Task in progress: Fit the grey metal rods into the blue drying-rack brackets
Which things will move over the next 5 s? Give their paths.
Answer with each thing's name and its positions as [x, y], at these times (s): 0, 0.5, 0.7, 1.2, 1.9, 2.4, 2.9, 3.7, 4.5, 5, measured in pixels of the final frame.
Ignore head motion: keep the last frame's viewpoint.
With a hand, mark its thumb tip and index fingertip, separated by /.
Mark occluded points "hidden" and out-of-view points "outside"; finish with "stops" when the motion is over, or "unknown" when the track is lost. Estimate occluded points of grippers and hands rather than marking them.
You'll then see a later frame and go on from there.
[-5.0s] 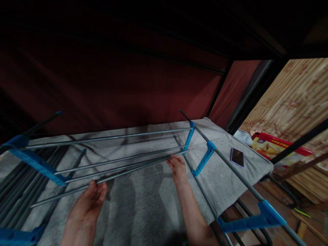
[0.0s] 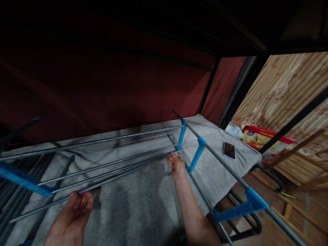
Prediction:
grey metal rod: [117, 178] [119, 176] [121, 175] [125, 174] [124, 175] [129, 172] [128, 173] [127, 173] [96, 177] [51, 183]
right hand: [171, 151]/[175, 156] [169, 153]/[173, 157] [167, 154]/[172, 159] [163, 158]/[167, 161] [150, 165]/[152, 166] [155, 163]/[156, 164] [160, 160]/[162, 162] [158, 162]/[159, 162] [144, 167]/[145, 166] [134, 176]/[131, 181]

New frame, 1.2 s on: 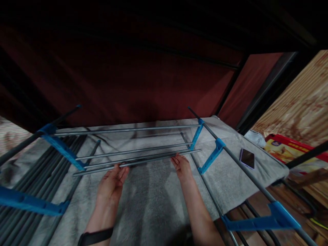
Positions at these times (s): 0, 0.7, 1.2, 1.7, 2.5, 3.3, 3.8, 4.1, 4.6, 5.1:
grey metal rod: [141, 162] [140, 163] [145, 161] [144, 162] [143, 162] [119, 160] [91, 157] [129, 145] [138, 164] [135, 165]
left hand: [119, 168]/[118, 167] [133, 165]/[132, 164] [110, 168]/[110, 166] [95, 171]/[90, 172] [105, 169]/[99, 171] [140, 160]/[140, 159] [110, 159]/[114, 150] [121, 163]/[126, 150] [138, 167]/[140, 164] [135, 168]/[140, 163]
right hand: [176, 154]/[180, 158] [163, 158]/[165, 159] [168, 157]/[169, 158] [173, 155]/[175, 157] [171, 157]/[172, 157] [159, 159]/[159, 158] [151, 165]/[147, 169] [162, 156]/[161, 156] [170, 153]/[171, 151] [177, 150]/[177, 150]

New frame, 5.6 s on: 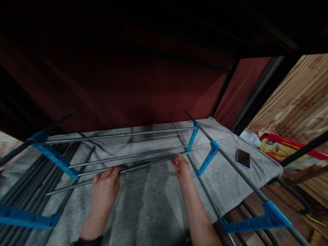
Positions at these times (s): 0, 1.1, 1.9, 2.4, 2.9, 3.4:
grey metal rod: [131, 169] [135, 169] [139, 169] [135, 171] [132, 170] [131, 170]
left hand: [118, 174]/[122, 170] [107, 176]/[105, 177] [83, 183]/[79, 187] [78, 188]/[64, 194] [89, 183]/[84, 183] [94, 182]/[92, 183]

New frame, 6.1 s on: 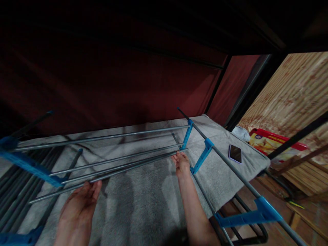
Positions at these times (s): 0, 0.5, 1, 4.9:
left hand: [93, 185]/[87, 185] [74, 186]/[63, 192] [67, 187]/[57, 192] unknown
right hand: [177, 150]/[181, 155] [176, 154]/[180, 156] [181, 158]/[183, 157] [180, 148]/[183, 151]

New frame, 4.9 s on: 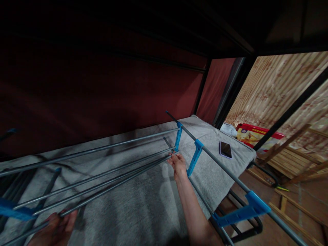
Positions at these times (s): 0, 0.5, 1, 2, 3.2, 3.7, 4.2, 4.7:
grey metal rod: [115, 186] [114, 186] [120, 184] [120, 185] [67, 194] [57, 190] [71, 172] [99, 185]
right hand: [172, 153]/[175, 156] [168, 155]/[172, 158] [170, 157]/[174, 160] [166, 160]/[170, 163] [144, 179]/[146, 178] [139, 187]/[141, 185] [133, 187]/[136, 184] [148, 171]/[150, 168]

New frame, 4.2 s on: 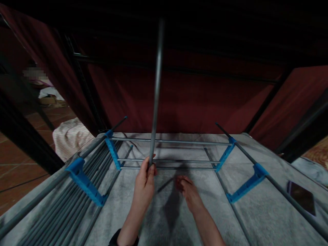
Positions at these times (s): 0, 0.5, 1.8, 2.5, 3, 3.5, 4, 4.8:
grey metal rod: [152, 149] [159, 165] [161, 175] [161, 176] [162, 177] [164, 177] [167, 175] [172, 170]
left hand: [155, 166]/[154, 157] [157, 172]/[159, 166] [155, 177]/[154, 176] [156, 178]/[156, 176] [158, 180]/[157, 176] [159, 179]/[159, 177] [151, 177]/[152, 176] [130, 167]/[120, 161]
right hand: [179, 179]/[180, 178] [192, 171]/[193, 170] [204, 167]/[207, 169] [207, 166]/[209, 169] [208, 165]/[211, 172] [208, 165]/[211, 171] [209, 166]/[212, 173] [213, 171]/[215, 173]

